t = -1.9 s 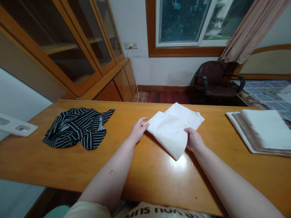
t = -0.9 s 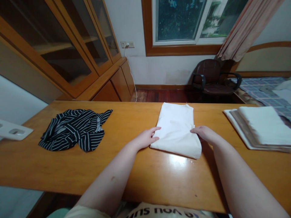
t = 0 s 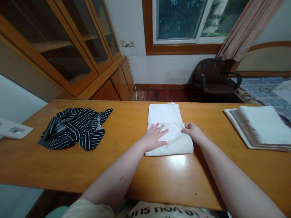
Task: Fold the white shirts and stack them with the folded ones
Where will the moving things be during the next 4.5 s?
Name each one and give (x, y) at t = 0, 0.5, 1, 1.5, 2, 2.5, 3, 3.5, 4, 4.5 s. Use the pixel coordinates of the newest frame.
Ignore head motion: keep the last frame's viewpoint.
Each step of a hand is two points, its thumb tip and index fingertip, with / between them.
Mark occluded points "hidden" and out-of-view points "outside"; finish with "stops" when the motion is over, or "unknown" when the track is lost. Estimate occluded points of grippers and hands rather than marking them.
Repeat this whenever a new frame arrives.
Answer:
right hand: (182, 131)/(185, 128) (186, 136)/(191, 137) (185, 140)/(186, 138) (167, 142)/(164, 130) (165, 137)/(168, 125) (171, 134)/(174, 123) (172, 133)/(173, 123) (172, 134)/(173, 123) (175, 133)/(172, 123) (175, 133)/(172, 123)

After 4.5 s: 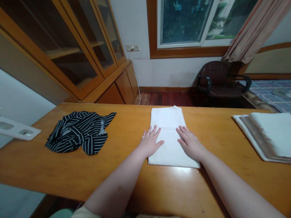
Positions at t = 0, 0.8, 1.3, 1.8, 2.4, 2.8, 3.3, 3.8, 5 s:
white shirt: (170, 136) (170, 135) (169, 131) (166, 128) (171, 125) (171, 127) (173, 124) (169, 129) (168, 132)
left hand: (164, 141)/(160, 129) (172, 174)/(181, 159) (166, 150)/(167, 149) (161, 142)/(166, 140) (145, 126)/(147, 119) (157, 137)/(158, 130) (156, 131)/(156, 130) (154, 129)/(151, 128) (157, 133)/(155, 124)
right hand: (179, 139)/(177, 129) (185, 133)/(182, 132) (187, 135)/(179, 133) (178, 142)/(174, 134) (184, 131)/(180, 130) (185, 134)/(184, 136) (183, 134)/(181, 132) (184, 130)/(186, 130) (179, 135)/(182, 125)

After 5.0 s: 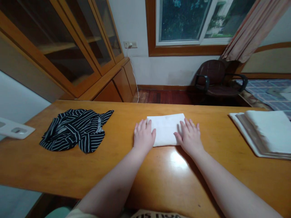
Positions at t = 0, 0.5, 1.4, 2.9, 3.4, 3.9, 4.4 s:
left hand: (155, 130)/(153, 121) (163, 139)/(163, 127) (163, 123)/(161, 116) (168, 135)/(165, 124) (163, 131)/(154, 120) (155, 127)/(148, 118) (151, 119)/(147, 114)
right hand: (176, 132)/(180, 122) (175, 134)/(173, 129) (169, 121)/(170, 115) (170, 132)/(169, 123) (173, 131)/(175, 120) (180, 125)/(184, 118) (181, 124)/(184, 117)

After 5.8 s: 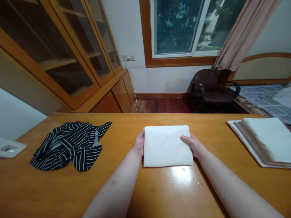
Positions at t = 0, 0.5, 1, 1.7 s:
white shirt: (167, 146) (167, 159) (167, 161) (178, 128)
left hand: (145, 129)/(159, 131) (146, 131)/(161, 130) (150, 139)/(163, 131) (146, 128)/(155, 128)
right hand: (182, 138)/(177, 133) (180, 143)/(173, 133) (179, 145)/(171, 135) (192, 129)/(185, 128)

